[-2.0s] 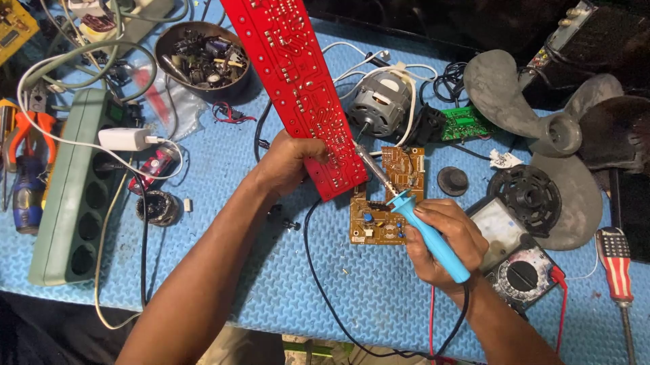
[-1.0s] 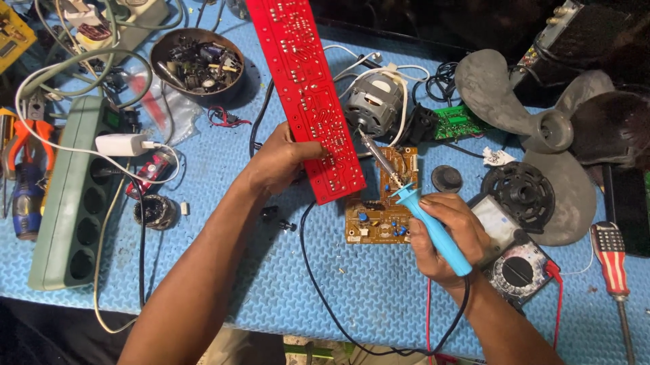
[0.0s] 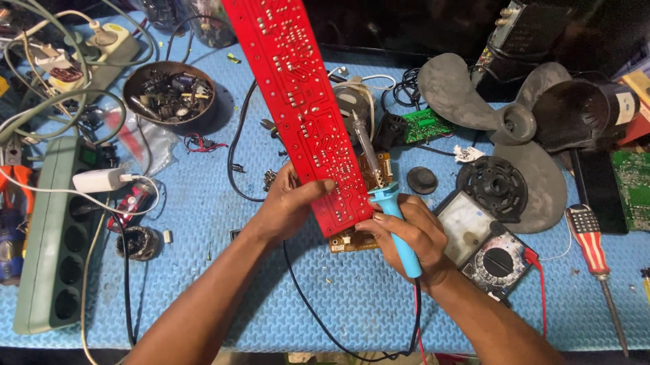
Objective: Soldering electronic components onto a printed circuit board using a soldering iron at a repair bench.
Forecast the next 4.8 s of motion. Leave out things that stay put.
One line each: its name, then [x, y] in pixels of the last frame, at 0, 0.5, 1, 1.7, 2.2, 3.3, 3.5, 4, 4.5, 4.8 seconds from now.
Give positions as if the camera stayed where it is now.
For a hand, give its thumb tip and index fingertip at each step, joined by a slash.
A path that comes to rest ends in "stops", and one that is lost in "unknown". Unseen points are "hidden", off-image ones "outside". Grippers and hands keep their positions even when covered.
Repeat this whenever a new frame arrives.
long red circuit board: [299, 106] [285, 100] [292, 97] [271, 85] [244, 91] [255, 95] stops
blue-handled soldering iron: [387, 201] [383, 201] [382, 202] [381, 213] [378, 216] stops
left hand: [341, 186]/[342, 160] [335, 182]/[331, 159] [343, 183]/[333, 162] [306, 161]/[307, 147] [302, 161]/[301, 145] [308, 162]/[311, 153] stops
right hand: [365, 223]/[375, 216] [363, 221]/[372, 216] [359, 220]/[366, 214] [379, 244]/[383, 223] [383, 247]/[382, 224] stops

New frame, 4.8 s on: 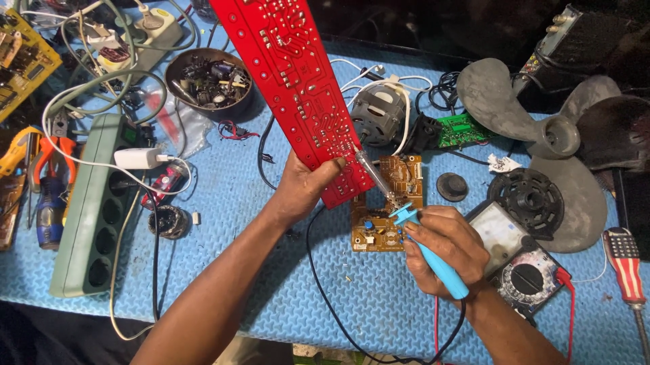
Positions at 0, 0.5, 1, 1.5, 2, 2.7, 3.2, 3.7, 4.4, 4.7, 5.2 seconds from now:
long red circuit board: [296, 86] [295, 86] [293, 86] [295, 93] [302, 99] [293, 110] [301, 121] [291, 146] [307, 189] [299, 203] [294, 225]
blue-handled soldering iron: [408, 218] [409, 218] [409, 218] [411, 223] [413, 228] [440, 203] [444, 196] [428, 209] [443, 208] [431, 203] [424, 200]
left hand: [342, 158]/[347, 151] [343, 158]/[344, 146] [339, 164]/[340, 142] [335, 170]/[341, 143] [331, 175]/[340, 148] [361, 198]/[364, 168] [379, 194]/[363, 140] [367, 196]/[363, 113] [389, 229]/[397, 146] [393, 236]/[395, 161] [405, 238]/[394, 175]
right hand: [412, 252]/[409, 229] [413, 252]/[410, 228] [413, 248]/[411, 230] [417, 251]/[414, 233] [423, 262]/[418, 239] [405, 229]/[427, 214] [416, 216]/[435, 210] [405, 220]/[422, 227] [399, 234]/[435, 229] [396, 231]/[423, 227] [400, 226]/[415, 220]

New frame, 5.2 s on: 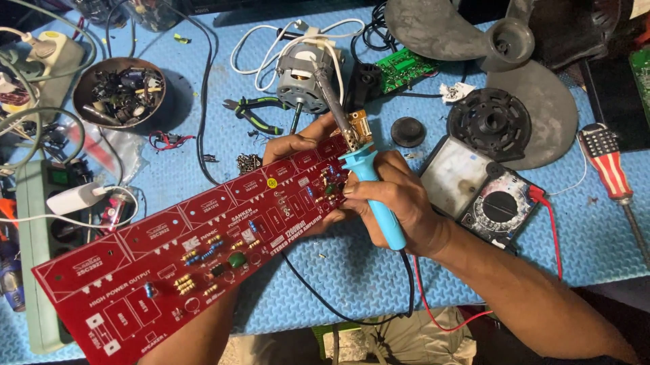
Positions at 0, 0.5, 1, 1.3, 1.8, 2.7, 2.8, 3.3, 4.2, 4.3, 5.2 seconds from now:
long red circuit board: [218, 233] [224, 240] [220, 244] [220, 239] [217, 238] [211, 223] [210, 223] [239, 81] [225, 87] [222, 89] [208, 95]
blue-handled soldering iron: [362, 162] [357, 164] [357, 166] [354, 168] [354, 168] [382, 159] [388, 157] [406, 135] [382, 141] [390, 139] [380, 136]
left hand: [336, 215]/[307, 150] [359, 205]/[320, 142] [357, 206]/[325, 144] [351, 216]/[322, 158] [354, 213]/[323, 158] [339, 211]/[297, 150] [335, 208]/[298, 152] [314, 173]/[309, 144] [310, 157]/[293, 131] [307, 153]/[290, 127] [290, 143]/[267, 120]
right hand: [348, 196]/[354, 188] [351, 194]/[347, 192] [349, 198]/[344, 194] [353, 200]/[345, 195] [352, 202]/[343, 198] [359, 187]/[365, 185] [361, 185]/[368, 182] [370, 167]/[385, 162] [335, 201]/[359, 163] [352, 187]/[364, 154] [371, 167]/[365, 154]

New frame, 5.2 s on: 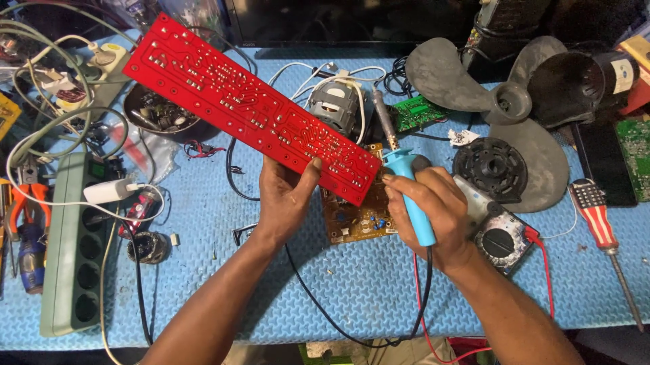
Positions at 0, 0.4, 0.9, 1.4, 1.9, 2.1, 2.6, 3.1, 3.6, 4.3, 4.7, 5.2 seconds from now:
long red circuit board: [258, 114] [267, 114] [268, 118] [298, 108] [328, 105] [331, 110] [318, 140] [308, 159] [312, 165] [312, 172] [228, 112] [268, 166]
blue-handled soldering iron: [399, 164] [394, 165] [389, 167] [393, 183] [435, 156] [446, 145] [436, 145] [427, 147] [426, 147] [449, 147] [423, 174] [420, 190]
left hand: [318, 163]/[299, 141] [330, 171]/[313, 149] [338, 178]/[323, 154] [336, 172]/[316, 130] [337, 176]/[334, 139] [344, 181]/[344, 153] [354, 193]/[354, 192] [368, 202]/[361, 201] [367, 203]/[356, 205] [355, 202]/[341, 201] [232, 182]/[218, 175] [217, 147]/[247, 126]
right hand: [388, 190]/[385, 178] [373, 198]/[376, 181] [359, 210]/[376, 181] [379, 199]/[379, 200] [408, 178]/[422, 175] [422, 163]/[437, 160] [417, 167]/[432, 161] [411, 171]/[426, 166] [409, 173]/[425, 166] [454, 179]/[446, 162] [426, 208]/[429, 177] [416, 221]/[418, 202]

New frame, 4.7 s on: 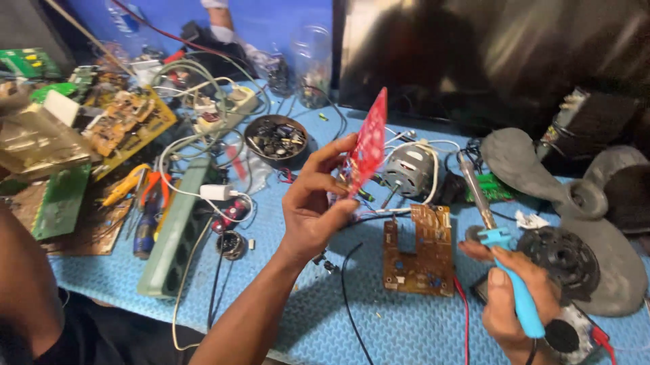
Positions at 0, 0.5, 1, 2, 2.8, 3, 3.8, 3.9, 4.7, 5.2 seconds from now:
long red circuit board: [367, 152] [370, 198] [379, 200] [378, 202] [385, 203] [386, 204] [440, 222] [440, 222] [388, 208] [378, 210]
blue-handled soldering iron: [497, 241] [493, 254] [460, 271] [434, 244] [461, 244] [482, 239] [523, 221] [526, 222] [452, 255] [425, 263]
left hand: [353, 201]/[344, 193] [340, 175]/[360, 165] [354, 174]/[367, 172] [359, 172]/[380, 162] [360, 176]/[373, 167] [361, 177]/[372, 166] [465, 231]/[430, 187] [465, 233]/[436, 192] [365, 173]/[367, 174] [352, 171]/[361, 172]
right hand: [496, 273]/[502, 246] [485, 282]/[489, 265] [463, 291]/[460, 284] [439, 280]/[449, 260] [457, 275]/[472, 264] [470, 272]/[489, 258] [508, 250]/[531, 236] [509, 251]/[535, 236] [452, 289]/[460, 274] [424, 295]/[433, 280]

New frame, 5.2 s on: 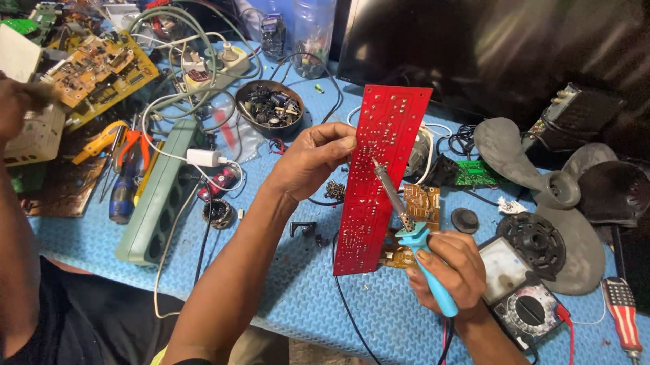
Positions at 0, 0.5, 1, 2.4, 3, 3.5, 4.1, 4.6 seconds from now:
long red circuit board: [375, 185] [377, 187] [378, 188] [372, 190] [368, 193] [369, 193] [382, 185] [415, 188]
blue-handled soldering iron: [414, 239] [404, 241] [406, 238] [404, 241] [403, 245] [403, 246] [462, 235] [472, 195]
left hand: [352, 144]/[359, 145] [352, 150]/[361, 149] [354, 152]/[363, 149] [347, 160]/[356, 160] [343, 169]/[367, 157] [344, 170]/[369, 159] [322, 110]/[348, 133] [389, 180]/[398, 161]
right hand: [411, 269]/[422, 256] [402, 275]/[413, 257] [403, 273]/[415, 254] [406, 279]/[416, 255] [406, 285]/[414, 261] [406, 284]/[414, 261] [455, 271]/[470, 254] [432, 224]/[460, 205]

